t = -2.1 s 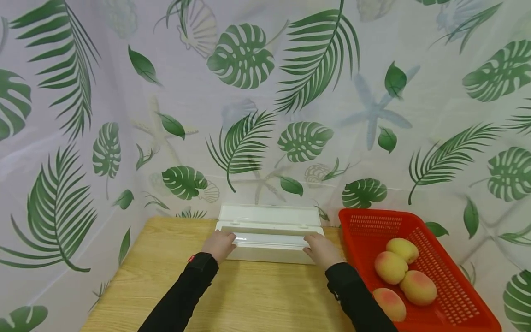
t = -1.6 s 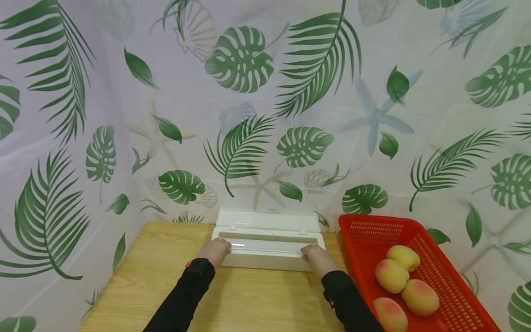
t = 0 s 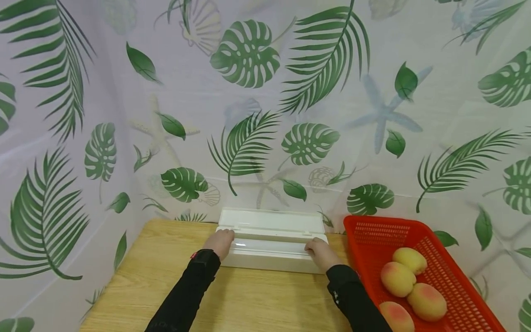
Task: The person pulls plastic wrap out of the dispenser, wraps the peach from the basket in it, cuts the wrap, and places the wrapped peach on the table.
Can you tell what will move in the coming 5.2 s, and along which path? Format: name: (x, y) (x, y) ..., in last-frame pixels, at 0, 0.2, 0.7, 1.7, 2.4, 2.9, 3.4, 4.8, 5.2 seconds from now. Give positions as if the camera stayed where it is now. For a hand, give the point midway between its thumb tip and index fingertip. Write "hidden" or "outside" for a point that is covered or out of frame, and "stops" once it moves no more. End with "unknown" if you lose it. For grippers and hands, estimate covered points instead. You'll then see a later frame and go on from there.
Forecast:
clear plastic wrap: (270, 246) (269, 245) (270, 240) (271, 236) (271, 234) (272, 231) (272, 227) (273, 222) (273, 220)
left hand: (242, 236) (240, 234) (240, 230) (241, 224) (240, 220) (239, 214) (237, 209) (236, 195) (235, 190)
right hand: (310, 244) (310, 241) (311, 235) (316, 227) (318, 223) (320, 218) (322, 213) (330, 199) (333, 196)

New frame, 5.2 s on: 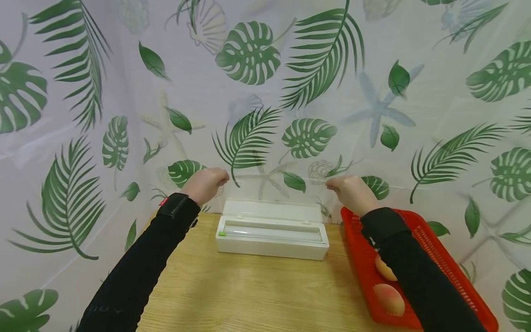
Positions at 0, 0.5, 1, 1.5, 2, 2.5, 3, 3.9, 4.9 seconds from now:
clear plastic wrap: (275, 207) (275, 204) (275, 203) (275, 201) (276, 215) (274, 246) (272, 276) (267, 295) (268, 296)
left hand: (239, 180) (237, 175) (236, 171) (234, 171) (228, 199) (224, 253) (228, 304) outside outside
right hand: (330, 186) (331, 180) (334, 176) (336, 175) (341, 202) (341, 252) (332, 301) outside outside

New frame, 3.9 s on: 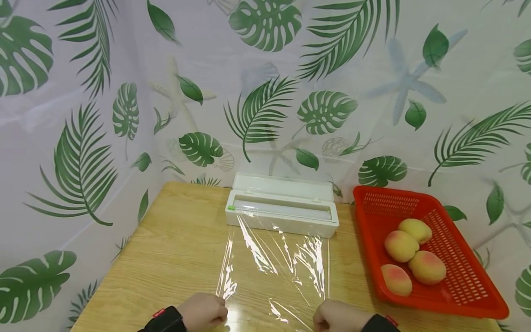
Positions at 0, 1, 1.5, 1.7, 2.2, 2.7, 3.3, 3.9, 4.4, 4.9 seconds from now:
left hand: (233, 308) (230, 312) (234, 302) (235, 291) (239, 294) stops
right hand: (324, 322) (323, 328) (325, 314) (323, 305) (320, 301) (333, 274) (374, 260) (390, 266) (386, 267) (386, 269)

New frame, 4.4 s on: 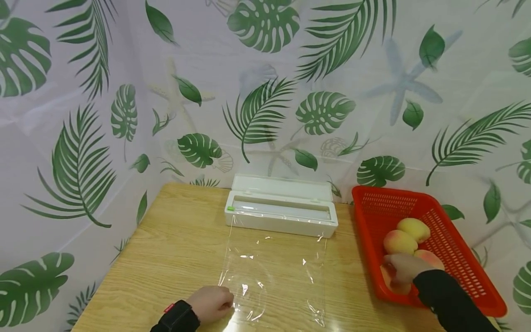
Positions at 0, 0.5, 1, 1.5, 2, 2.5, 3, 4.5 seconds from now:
yellow-pink peach: (394, 279) (393, 278) (393, 277) (398, 264) (376, 252) (317, 271) (283, 291) (271, 293)
left hand: (239, 296) (240, 297) (240, 298) (241, 295) (241, 296) (242, 299) (243, 305) (248, 310)
right hand: (385, 266) (385, 269) (386, 268) (395, 254) (374, 246) (322, 262) (287, 276) (292, 280)

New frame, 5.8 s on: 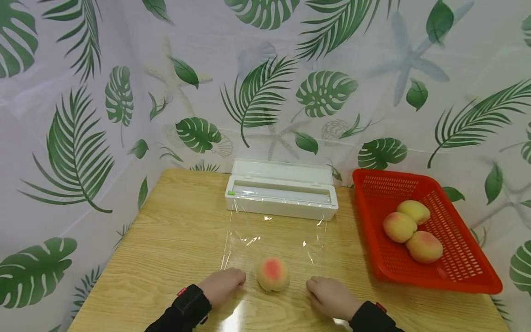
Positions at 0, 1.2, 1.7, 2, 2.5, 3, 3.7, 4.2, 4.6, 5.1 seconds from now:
clear plastic wrap: (275, 251) (275, 250) (275, 243) (274, 239) (277, 234) (278, 230) (277, 228) (278, 227) stops
yellow-pink peach: (272, 274) (276, 275) (276, 270) (277, 265) (276, 256) (276, 250) (277, 251) (275, 250) (275, 247) (275, 242)
left hand: (251, 277) (283, 265) (284, 261) (286, 255) (284, 248) (283, 237) (279, 247) (280, 245) (280, 240) (282, 235)
right hand: (315, 284) (316, 284) (320, 281) (313, 275) (283, 276) (285, 255) (288, 252) (286, 248) (286, 246) (286, 237)

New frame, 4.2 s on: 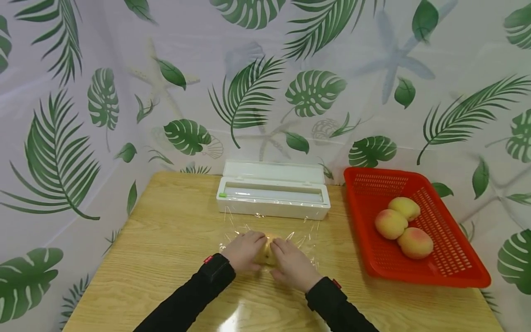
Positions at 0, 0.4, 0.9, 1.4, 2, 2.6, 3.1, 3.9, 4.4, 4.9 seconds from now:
clear plastic wrap: (270, 228) (270, 226) (271, 224) (271, 222) (272, 220) (271, 216) stops
yellow-pink peach: (269, 251) (269, 248) (269, 243) (270, 238) (272, 233) (270, 229) stops
left hand: (273, 246) (273, 241) (275, 236) (276, 232) (278, 229) (278, 225) (277, 225) (277, 224) stops
right hand: (279, 249) (279, 246) (279, 237) (279, 232) (281, 227) (280, 224) (280, 223) stops

